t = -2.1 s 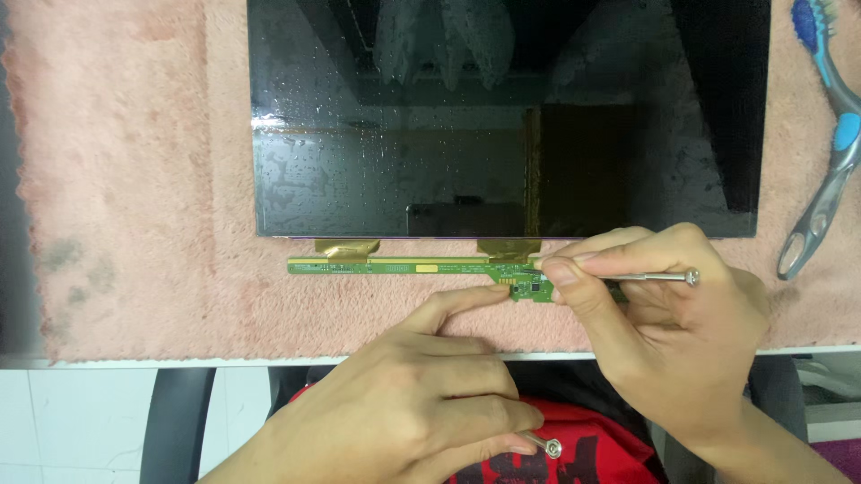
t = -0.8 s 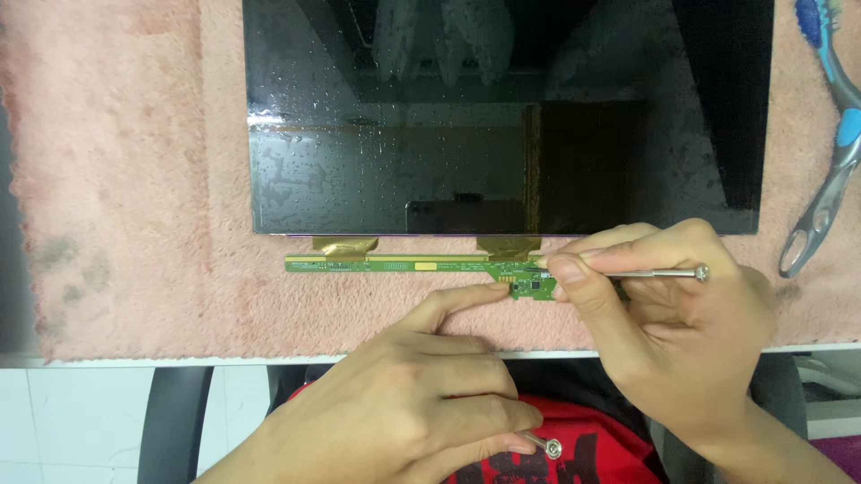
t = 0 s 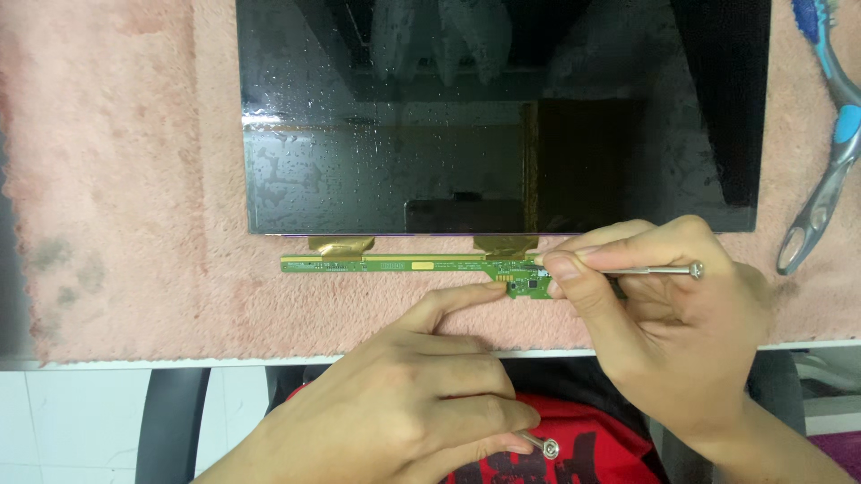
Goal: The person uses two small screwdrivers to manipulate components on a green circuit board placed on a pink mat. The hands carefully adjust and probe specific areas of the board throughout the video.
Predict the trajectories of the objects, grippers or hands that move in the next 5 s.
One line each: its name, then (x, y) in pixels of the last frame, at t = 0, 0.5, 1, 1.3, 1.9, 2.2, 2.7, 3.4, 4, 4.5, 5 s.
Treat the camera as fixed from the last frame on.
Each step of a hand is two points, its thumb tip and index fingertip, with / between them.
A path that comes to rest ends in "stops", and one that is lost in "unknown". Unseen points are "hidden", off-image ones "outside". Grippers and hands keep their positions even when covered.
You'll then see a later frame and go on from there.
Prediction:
small silver screwdriver: (620, 270) (624, 272) (627, 272) (632, 283) (638, 285) (621, 297) (612, 297) (613, 300) (617, 300) stops
small silver screwdriver: (527, 437) (527, 437) (529, 446) (526, 439) (445, 311) (440, 314) stops
left hand: (532, 442)/(532, 430) (534, 441)/(532, 430) (528, 460)/(543, 440) (532, 459)/(549, 425) (476, 325)/(470, 300) (472, 327)/(473, 302) (461, 322)/(471, 298) stops
right hand: (552, 265)/(591, 261) (555, 265)/(592, 260) (565, 267)/(601, 264) (566, 278)/(604, 278) (579, 277)/(617, 274) (555, 288)/(595, 289) (552, 277)/(585, 283) (553, 279)/(586, 288) (552, 283)/(592, 289) (555, 281)/(589, 287) (561, 279)/(599, 287)

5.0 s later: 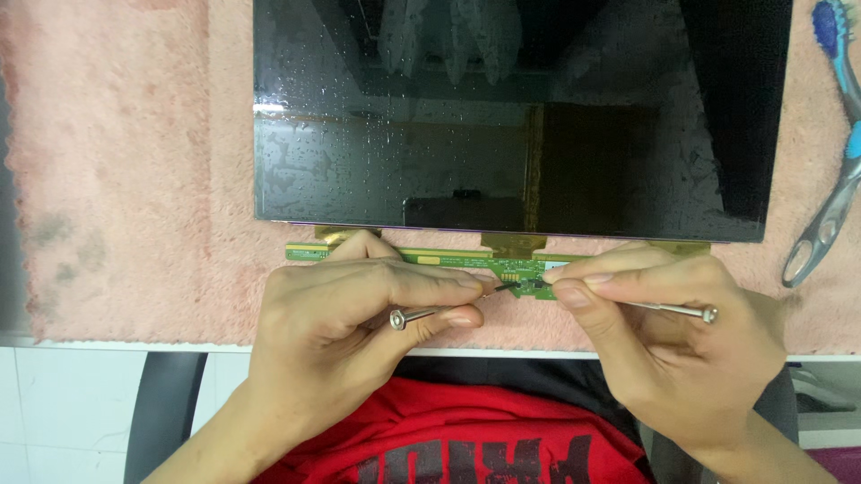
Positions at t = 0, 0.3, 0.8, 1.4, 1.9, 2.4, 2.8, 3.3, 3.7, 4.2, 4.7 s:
right hand: (568, 280)/(607, 289) (562, 280)/(600, 289) (567, 279)/(604, 287) (566, 281)/(603, 286) (565, 282)/(602, 287) (559, 278)/(600, 285) (563, 279)/(600, 287) (568, 277)/(600, 286) (558, 281)/(596, 286) (559, 277)/(597, 287) (554, 281)/(582, 285)

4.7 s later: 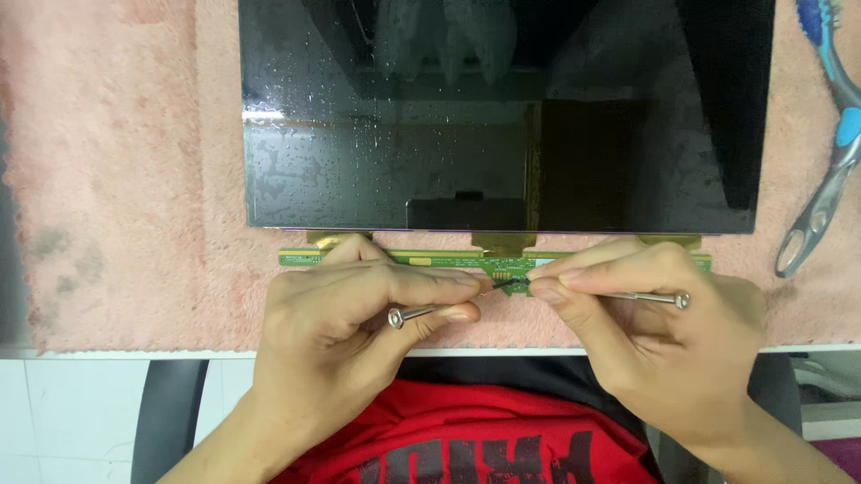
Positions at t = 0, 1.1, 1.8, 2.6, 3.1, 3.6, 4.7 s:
right hand: (545, 279)/(572, 282) (552, 278)/(584, 280) (548, 278)/(582, 284) (547, 284)/(585, 283) (546, 282)/(577, 283) (549, 275)/(592, 272) (540, 280)/(583, 277)

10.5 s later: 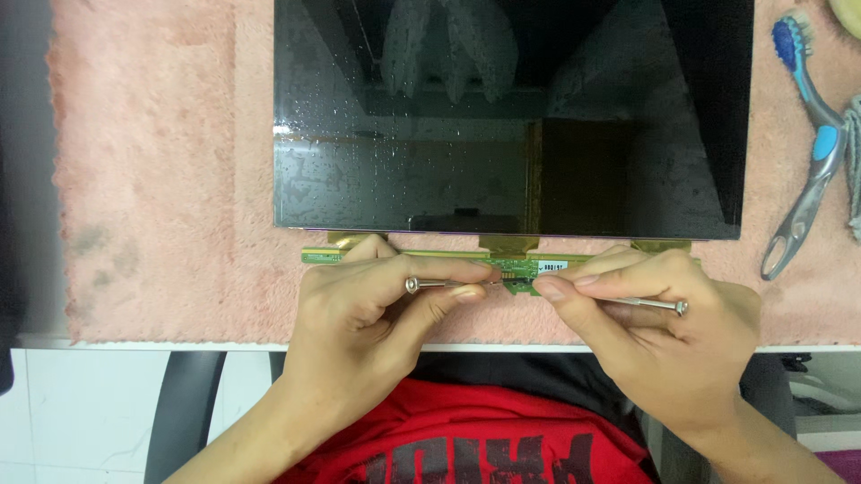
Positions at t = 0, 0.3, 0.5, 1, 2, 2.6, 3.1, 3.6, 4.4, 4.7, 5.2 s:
right hand: (548, 278)/(591, 285) (548, 278)/(591, 282) (553, 277)/(597, 284) (550, 285)/(594, 293) (547, 287)/(592, 294) (550, 287)/(591, 285) (545, 289)/(589, 285) (540, 290)/(577, 290) (543, 290)/(579, 289) (548, 290)/(583, 289) (538, 295)/(575, 292)

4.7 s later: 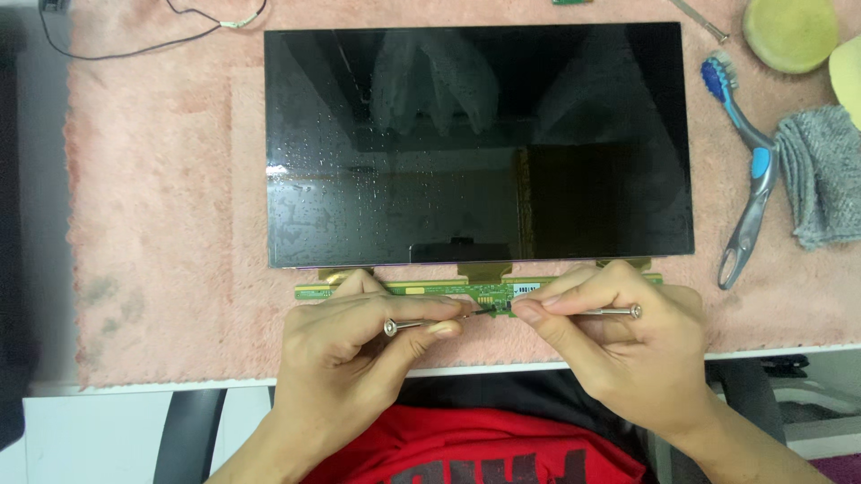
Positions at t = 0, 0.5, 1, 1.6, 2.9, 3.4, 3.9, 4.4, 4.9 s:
small silver screwdriver: (576, 313) (573, 315) (571, 318) (581, 312) (582, 314) (581, 315) (581, 315) (593, 311) (583, 318)

